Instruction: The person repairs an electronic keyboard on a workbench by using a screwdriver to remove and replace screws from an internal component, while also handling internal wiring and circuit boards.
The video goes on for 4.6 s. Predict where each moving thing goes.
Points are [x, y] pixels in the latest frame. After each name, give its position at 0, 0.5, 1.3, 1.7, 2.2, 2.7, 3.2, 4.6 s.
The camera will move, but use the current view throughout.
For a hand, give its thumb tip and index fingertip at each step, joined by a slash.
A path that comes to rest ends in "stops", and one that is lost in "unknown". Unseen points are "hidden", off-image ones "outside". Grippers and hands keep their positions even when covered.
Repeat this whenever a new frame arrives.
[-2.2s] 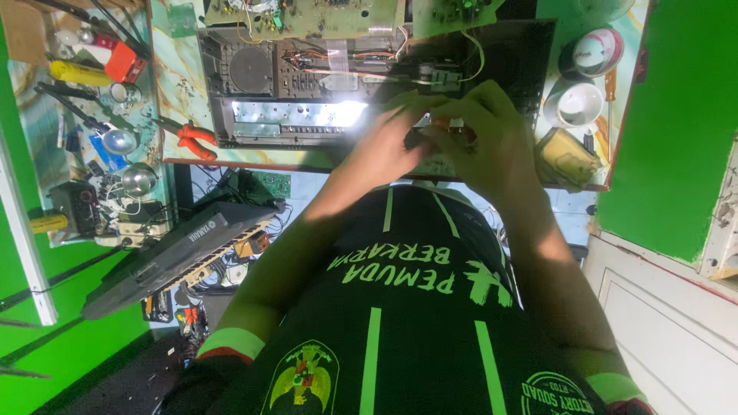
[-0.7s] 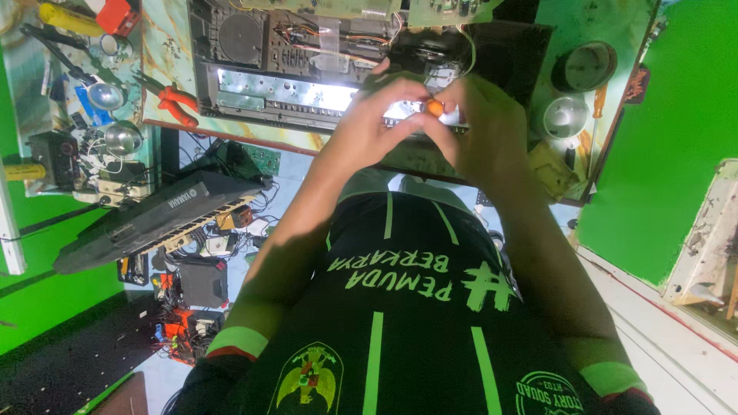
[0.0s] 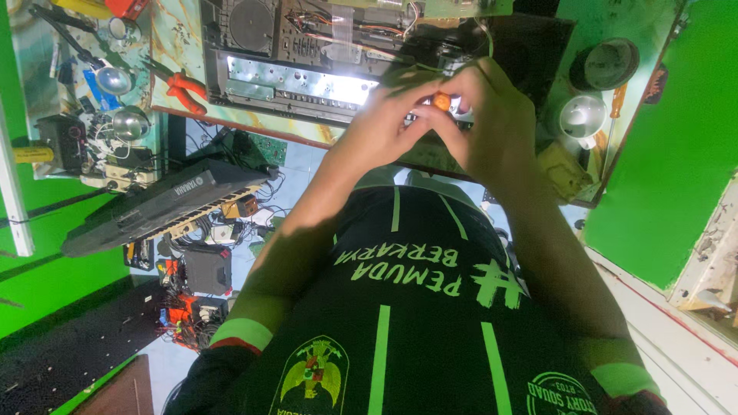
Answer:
orange and black screwdriver: [442, 101] [438, 99] [429, 105] [424, 108] [436, 101] [437, 89] [443, 85] [436, 88]
left hand: [440, 115]/[445, 83] [435, 119]/[436, 77] [433, 121]/[431, 86] [425, 120]/[423, 83] [435, 108]/[420, 77] [432, 102]/[432, 77] [439, 106]/[446, 78] [438, 104]/[442, 84]
right hand: [422, 109]/[442, 93] [422, 107]/[439, 92] [425, 119]/[428, 87] [410, 117]/[429, 95] [434, 100]/[429, 86] [427, 98]/[436, 82] [436, 94]/[437, 77] [438, 93]/[431, 75]

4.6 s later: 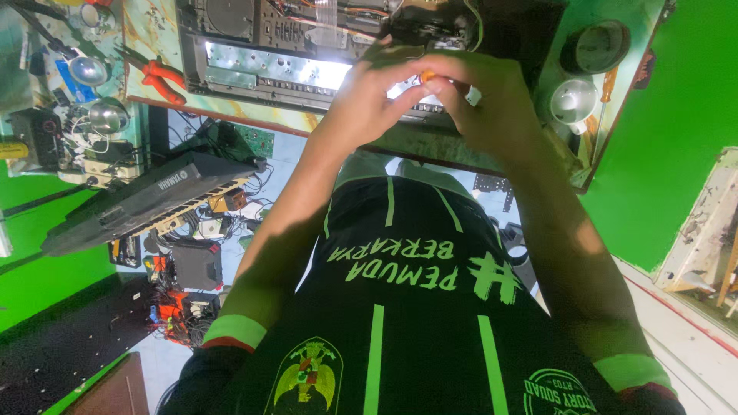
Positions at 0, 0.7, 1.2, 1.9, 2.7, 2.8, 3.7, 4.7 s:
orange and black screwdriver: [427, 76] [424, 75] [431, 65] [425, 66] [349, 67] [342, 71] [374, 54] [391, 109]
left hand: [429, 93]/[432, 72] [434, 83]/[439, 63] [436, 84]/[429, 53] [431, 82]/[429, 55] [347, 64]/[349, 54] [343, 64]/[349, 57] [382, 88]/[382, 86] [394, 113]/[398, 110]
right hand: [428, 81]/[421, 62] [438, 82]/[422, 56] [440, 66]/[431, 50] [457, 71]/[450, 44] [446, 103]/[436, 106] [450, 99]/[436, 109] [428, 100]/[426, 98] [423, 109]/[423, 104]

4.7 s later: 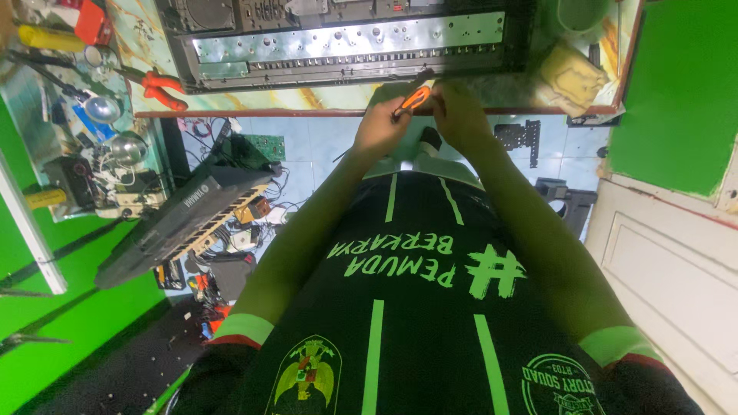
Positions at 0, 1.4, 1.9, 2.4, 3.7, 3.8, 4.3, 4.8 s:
orange and black screwdriver: [404, 108] [415, 114] [413, 123] [372, 107] [440, 142] [439, 152] [441, 175] [443, 170]
left hand: [407, 112]/[411, 107] [414, 92]/[424, 108] [415, 96]/[420, 102] [368, 97]/[376, 88] [321, 71]/[332, 69] [332, 76]/[344, 71] [338, 70]/[350, 60] [336, 69]/[350, 56]
right hand: [436, 101]/[435, 96] [431, 106]/[440, 97] [437, 101]/[432, 90] [388, 108]/[387, 92] [391, 96]/[382, 83] [382, 105]/[373, 91] [375, 112]/[377, 101] [374, 110]/[376, 100]

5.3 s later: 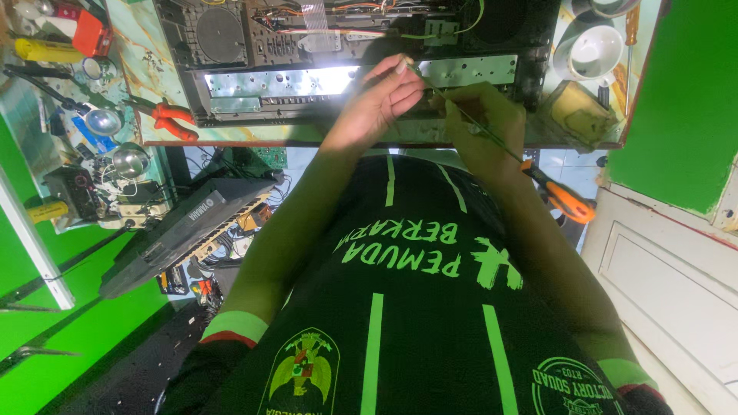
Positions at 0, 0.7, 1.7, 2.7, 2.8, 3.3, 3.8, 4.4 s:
orange and black screwdriver: [522, 164] [532, 143] [518, 141] [490, 138] [490, 138] [489, 137] [488, 132] [487, 116]
left hand: [397, 70]/[407, 59] [398, 70]/[408, 63] [394, 95]/[401, 79] [415, 107]/[418, 78] stops
right hand: [448, 105]/[450, 96] [447, 96]/[446, 88] [450, 95]/[453, 83] [442, 97]/[446, 93] [443, 97]/[446, 94] [444, 97]/[449, 92] [442, 97]/[447, 91] [439, 90]/[445, 89]

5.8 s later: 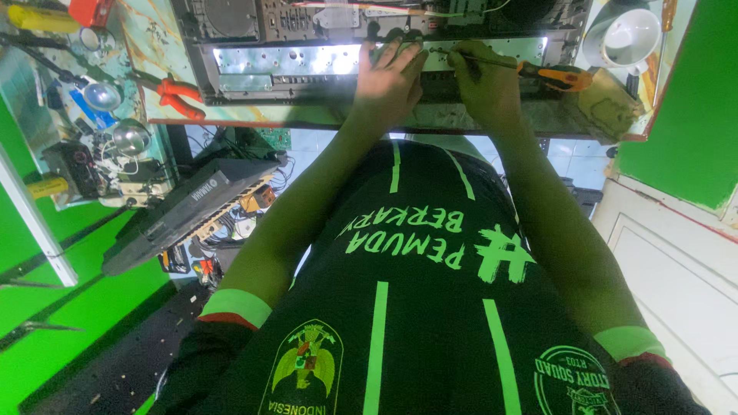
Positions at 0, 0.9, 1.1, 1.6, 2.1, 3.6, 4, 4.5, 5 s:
orange and black screwdriver: [525, 69] [505, 34] [463, 19] [494, 22] [479, 20] [459, 38] [454, 34] [459, 37] [448, 41]
left hand: [416, 84]/[422, 53] [412, 78]/[423, 47] [404, 76]/[424, 46] [399, 76]/[427, 49] [398, 76]/[428, 49] [446, 58]/[451, 25] [441, 54]/[441, 33] [439, 63]/[438, 19] [444, 57]/[445, 29]
right hand: [455, 57]/[457, 50] [446, 45]/[448, 44] [437, 43]/[440, 42] [449, 45]/[447, 38] [443, 43]/[444, 41] [471, 79]/[466, 48] [469, 53]/[458, 9] [454, 50]/[466, 21] [464, 47]/[452, 6]

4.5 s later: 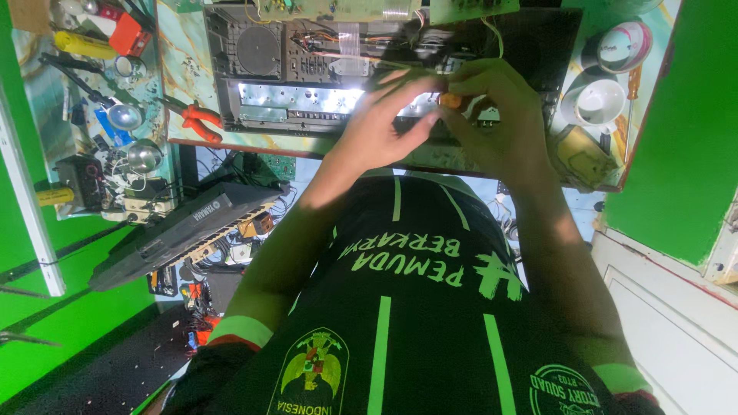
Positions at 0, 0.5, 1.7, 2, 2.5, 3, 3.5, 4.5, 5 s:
orange and black screwdriver: [449, 100] [439, 103] [444, 102] [439, 108] [441, 104] [437, 104] [440, 97] [427, 98] [445, 141]
left hand: [431, 119]/[432, 84] [436, 114]/[438, 92] [432, 123]/[427, 80] [434, 117]/[426, 85] [435, 127]/[428, 81] [431, 114]/[436, 89] [431, 122]/[422, 79] [431, 117]/[426, 81] [431, 129]/[434, 124]
right hand: [444, 110]/[454, 90] [452, 109]/[443, 78] [430, 108]/[452, 94] [446, 114]/[436, 85] [427, 111]/[445, 103] [442, 109]/[426, 82] [435, 104]/[446, 93] [435, 99]/[429, 87] [441, 128]/[452, 122]

